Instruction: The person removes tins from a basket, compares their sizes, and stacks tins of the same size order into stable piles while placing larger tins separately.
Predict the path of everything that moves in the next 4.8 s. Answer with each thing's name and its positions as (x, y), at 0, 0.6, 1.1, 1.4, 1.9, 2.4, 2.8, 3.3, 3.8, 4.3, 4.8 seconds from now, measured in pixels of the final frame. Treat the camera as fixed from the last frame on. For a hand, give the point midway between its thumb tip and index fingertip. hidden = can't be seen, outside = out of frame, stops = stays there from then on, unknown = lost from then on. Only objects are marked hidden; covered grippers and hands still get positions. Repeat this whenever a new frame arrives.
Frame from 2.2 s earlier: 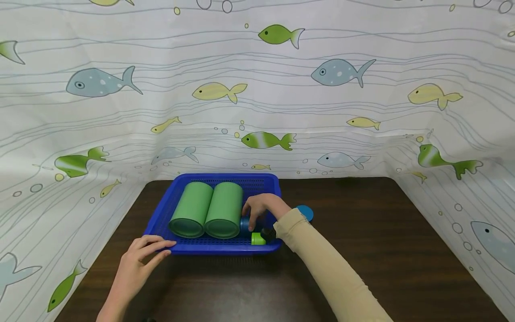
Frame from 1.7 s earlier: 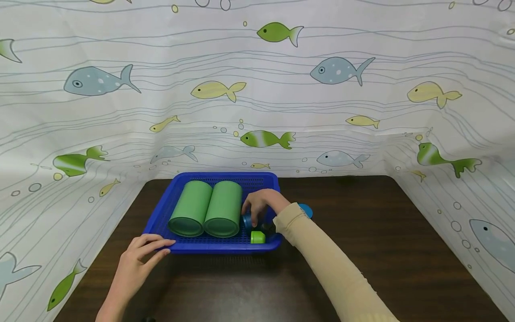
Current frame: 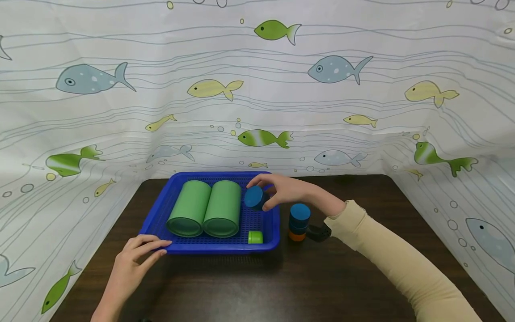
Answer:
small blue tin: (256, 199) (283, 191) (299, 192) (302, 194) (301, 200) stops
right hand: (251, 200) (276, 194) (293, 193) (296, 196) (296, 202) (297, 206) (297, 206) (297, 207) (298, 207) (294, 200) (278, 193)

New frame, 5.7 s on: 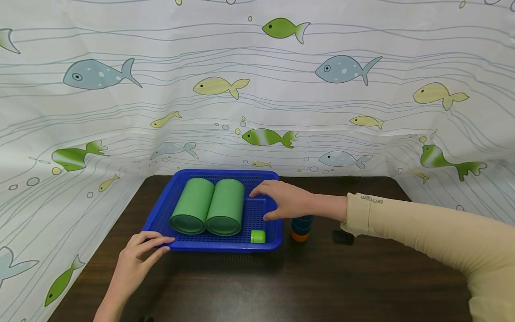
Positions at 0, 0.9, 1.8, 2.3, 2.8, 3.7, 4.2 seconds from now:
small lime green tin: (257, 236) (257, 236) (257, 236) (255, 237) (255, 235) (255, 222) (261, 220)
right hand: (252, 210) (243, 227) (248, 237) (249, 246) (249, 242) (249, 225) (255, 223)

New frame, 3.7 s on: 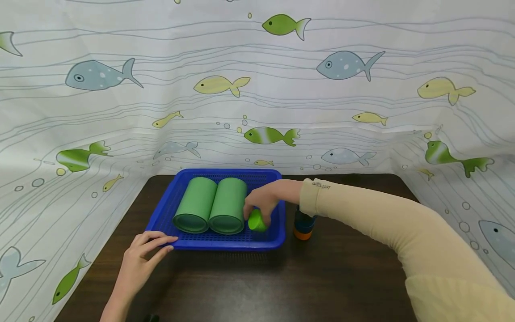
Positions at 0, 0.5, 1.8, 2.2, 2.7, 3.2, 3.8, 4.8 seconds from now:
small lime green tin: (257, 221) (264, 219) (288, 190) (295, 188) (301, 188) (305, 189) (309, 191) (309, 195)
right hand: (251, 223) (257, 222) (280, 193) (287, 190) (294, 189) (298, 189) (302, 191) (304, 196)

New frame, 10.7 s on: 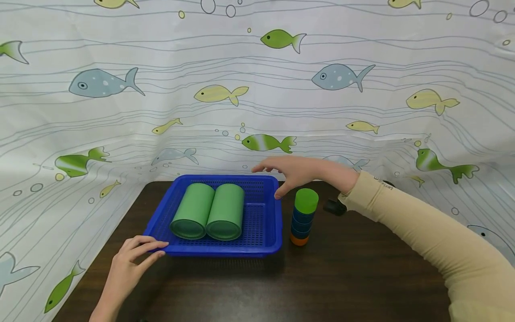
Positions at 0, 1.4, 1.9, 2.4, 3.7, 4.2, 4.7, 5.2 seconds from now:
right hand: (259, 184) (217, 219) (218, 220) (217, 229) (217, 235) (212, 232) (210, 214) (210, 206)

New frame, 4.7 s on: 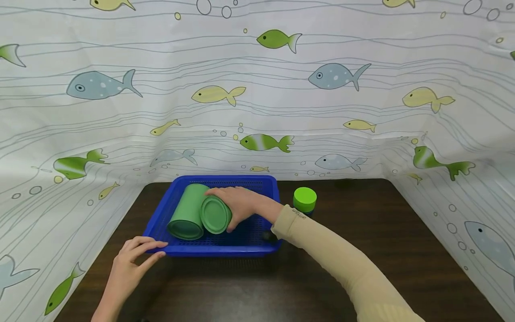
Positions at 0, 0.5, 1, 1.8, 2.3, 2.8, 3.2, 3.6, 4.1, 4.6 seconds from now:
large pale green tin: (225, 212) (223, 208) (221, 209) (228, 206) (244, 169) (286, 134) (330, 135) (351, 155) (349, 183) (348, 203)
right hand: (209, 214) (209, 206) (208, 202) (218, 194) (239, 155) (286, 121) (331, 124) (354, 144) (354, 174) (352, 193)

